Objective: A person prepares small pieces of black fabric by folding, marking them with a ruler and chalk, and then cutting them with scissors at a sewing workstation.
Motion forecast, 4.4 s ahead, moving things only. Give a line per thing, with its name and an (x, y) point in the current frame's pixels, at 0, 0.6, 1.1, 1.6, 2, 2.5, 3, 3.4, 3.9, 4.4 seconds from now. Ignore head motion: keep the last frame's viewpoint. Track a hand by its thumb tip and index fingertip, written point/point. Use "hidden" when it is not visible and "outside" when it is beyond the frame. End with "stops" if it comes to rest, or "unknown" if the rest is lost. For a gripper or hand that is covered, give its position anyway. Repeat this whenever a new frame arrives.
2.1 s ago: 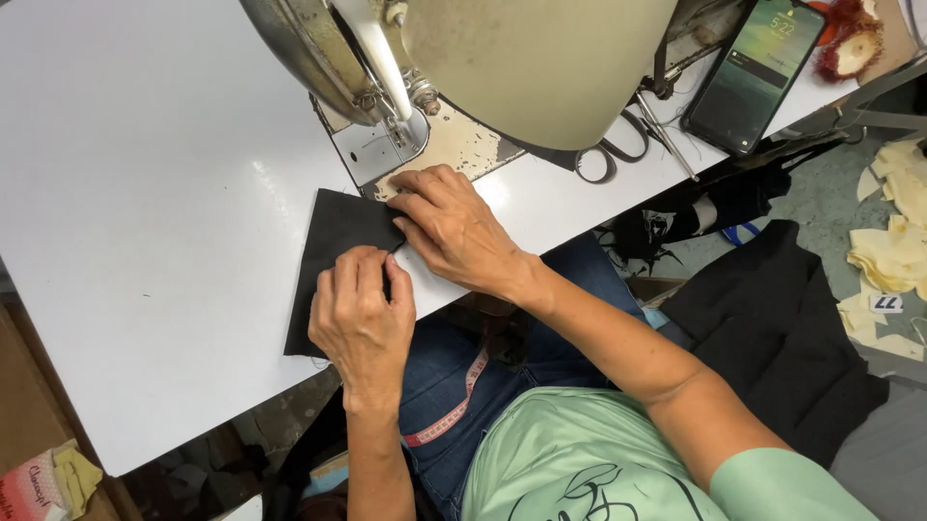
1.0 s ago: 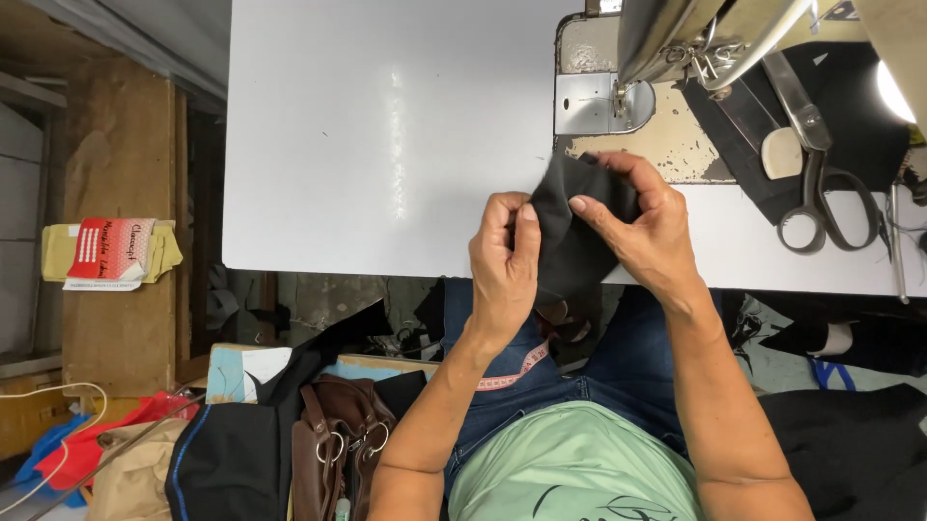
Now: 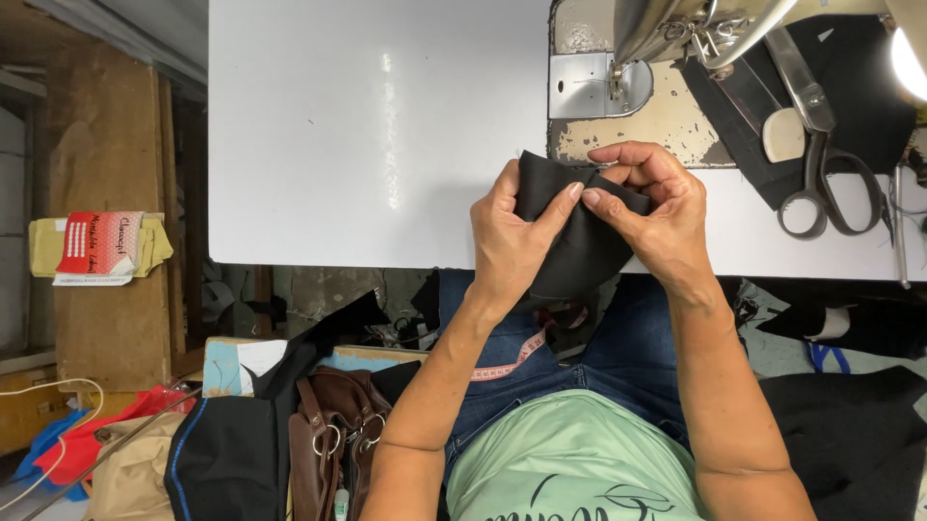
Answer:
small black fabric piece: (577, 232) (573, 230) (592, 220) (596, 234) (596, 235) (589, 228) (596, 225) (595, 230) (593, 221) (616, 243)
left hand: (583, 183)/(556, 190) (565, 179)/(535, 178) (642, 255)/(608, 221) (578, 196)/(577, 191) (565, 194)/(569, 198) (569, 194)/(567, 186) (586, 188)/(588, 184) (580, 190)/(584, 189) (567, 202)/(567, 202) (594, 213)/(597, 219)
right hand: (583, 195)/(599, 153) (590, 190)/(618, 155) (606, 182)/(618, 144) (611, 187)/(626, 157) (608, 190)/(623, 164) (600, 202)/(620, 158) (600, 193)/(626, 153) (600, 190)/(628, 154) (603, 192)/(632, 155) (612, 196)/(641, 161)

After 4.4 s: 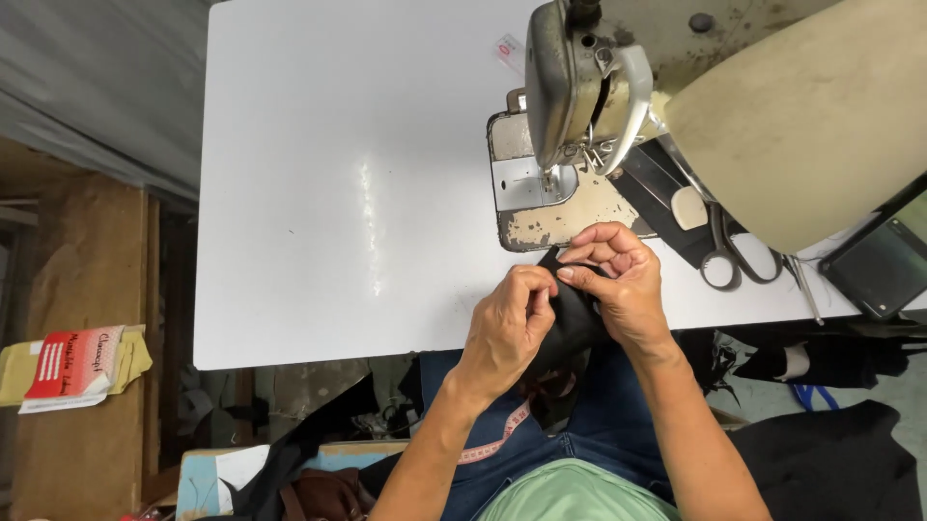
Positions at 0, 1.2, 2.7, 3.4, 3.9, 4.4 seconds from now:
small black fabric piece: (568, 311) (515, 297) (480, 301) (486, 301) (483, 307) (513, 305)
left hand: (542, 288)/(545, 293) (505, 269)/(521, 283) (513, 308)/(516, 314) (484, 299)/(489, 298) (490, 307)/(490, 311) (504, 316)/(474, 277)
right hand: (560, 270)/(578, 239) (540, 285)/(555, 273) (534, 302)/(544, 318) (537, 300)/(540, 322) (527, 305)/(536, 321) (542, 280)/(548, 271)

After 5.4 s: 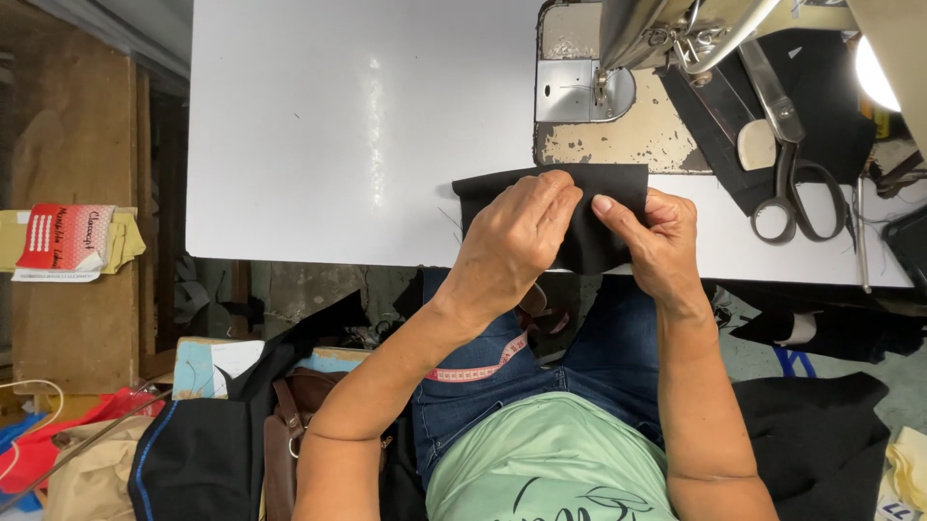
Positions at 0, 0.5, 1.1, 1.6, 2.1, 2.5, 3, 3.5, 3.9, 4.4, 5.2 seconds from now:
small black fabric piece: (565, 214) (576, 211) (616, 237) (599, 191) (581, 211) (575, 205) (579, 213) (569, 204) (578, 212) (576, 205) (583, 215)
left hand: (564, 190)/(562, 197) (540, 186)/(546, 189) (517, 206)/(521, 204) (577, 190)/(569, 167) (564, 244)/(577, 232) (570, 222)/(572, 224) (524, 203)/(532, 205) (572, 219)/(577, 220) (513, 198)/(521, 201) (570, 218)/(578, 227) (559, 216)/(569, 214)
right hand: (603, 204)/(600, 215) (608, 203)/(606, 213) (671, 196)/(668, 193) (675, 216)/(705, 163) (616, 243)/(604, 223) (608, 244)/(592, 219) (612, 237)/(592, 207) (610, 245)/(584, 229) (613, 236)/(590, 209) (621, 246)/(600, 226) (625, 243)/(603, 223)

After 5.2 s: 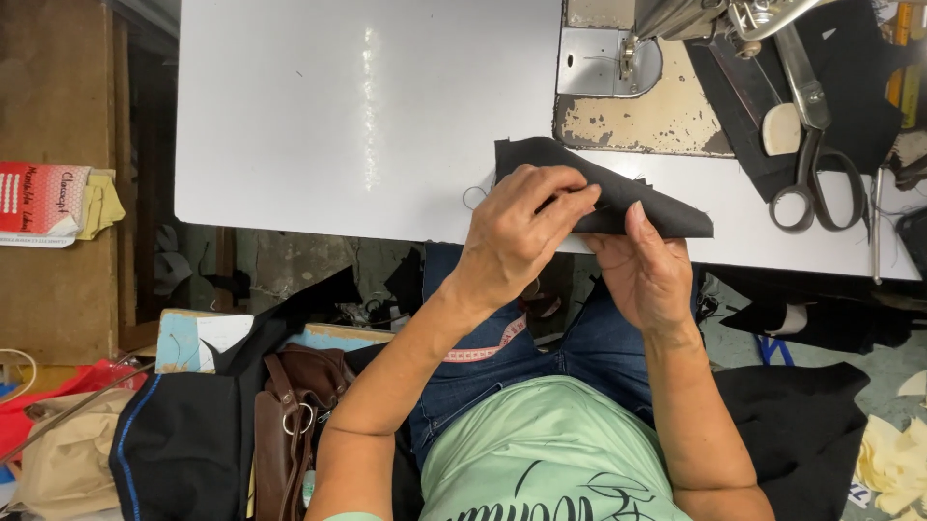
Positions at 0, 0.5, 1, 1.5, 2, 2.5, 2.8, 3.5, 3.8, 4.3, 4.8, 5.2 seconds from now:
small black fabric piece: (601, 194) (601, 209) (603, 224) (557, 292) (551, 217) (557, 226) (560, 230) (558, 194) (540, 209) stops
left hand: (581, 193)/(593, 191) (585, 217)/(588, 224) (555, 255)/(559, 267) (590, 257)/(586, 208) (478, 181)/(455, 163) (576, 244)/(541, 128) (582, 222)/(578, 217) (531, 205)/(549, 218) (546, 257)/(558, 261) (552, 246)/(551, 256) stops
right hand: (638, 226)/(617, 204) (631, 226)/(612, 209) (659, 209)/(659, 195) (570, 278)/(576, 270) (614, 225)/(625, 185) (596, 222)/(611, 166) (597, 229)/(615, 160) (615, 262)/(617, 211) (586, 237)/(589, 234) (579, 237)/(575, 238) (581, 240)/(583, 235) (587, 233)/(590, 237)

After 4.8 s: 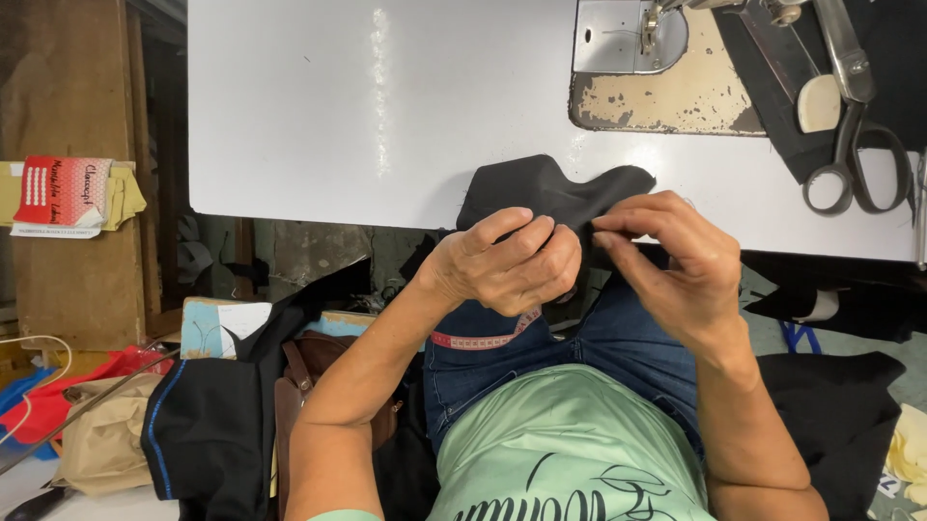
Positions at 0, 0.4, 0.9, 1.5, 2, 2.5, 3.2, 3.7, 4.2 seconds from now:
small black fabric piece: (555, 198) (556, 199) (562, 213) (571, 250) (559, 264) (556, 252) (553, 250) (555, 253) (560, 260)
left hand: (565, 234)/(566, 247) (565, 232)/(566, 247) (518, 191)/(533, 200) (548, 232)/(570, 216) (561, 249)/(565, 244) (567, 227)/(566, 238) (571, 222)/(504, 231) (575, 219)/(570, 235) (579, 234)/(573, 248)
right hand: (599, 227)/(601, 222) (606, 220)/(609, 225) (597, 245)/(592, 240) (588, 275)/(645, 159) (624, 224)/(660, 178) (595, 231)/(589, 233) (634, 217)/(639, 221) (589, 228)/(588, 235) (610, 239)/(611, 242)

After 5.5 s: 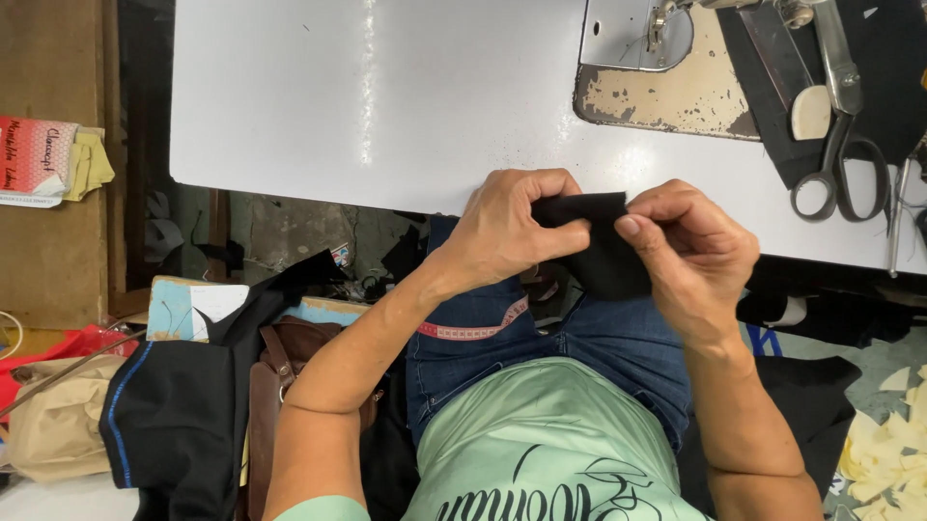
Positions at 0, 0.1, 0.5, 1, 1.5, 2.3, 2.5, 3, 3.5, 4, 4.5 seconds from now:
small black fabric piece: (591, 239) (591, 240) (596, 231) (563, 238) (563, 241) (586, 239) (564, 184) (560, 209) (564, 268) (577, 250) (568, 258)
left hand: (596, 230)/(583, 223) (571, 227)/(563, 231) (575, 226)/(593, 233) (578, 270)/(581, 273) (573, 258)/(564, 275) (543, 236)/(559, 259) (565, 184)/(539, 154) (500, 152)/(441, 70) (616, 255)/(607, 218) (582, 206)/(579, 231) (592, 211)/(526, 236)
right hand: (617, 215)/(627, 218) (628, 214)/(638, 224) (632, 239)/(637, 244) (605, 246)/(605, 250) (613, 245)/(621, 250) (686, 231)/(690, 234) (638, 267)/(656, 213) (611, 241)/(626, 200) (592, 263)/(599, 268) (591, 252)/(596, 256) (637, 223)/(633, 229)

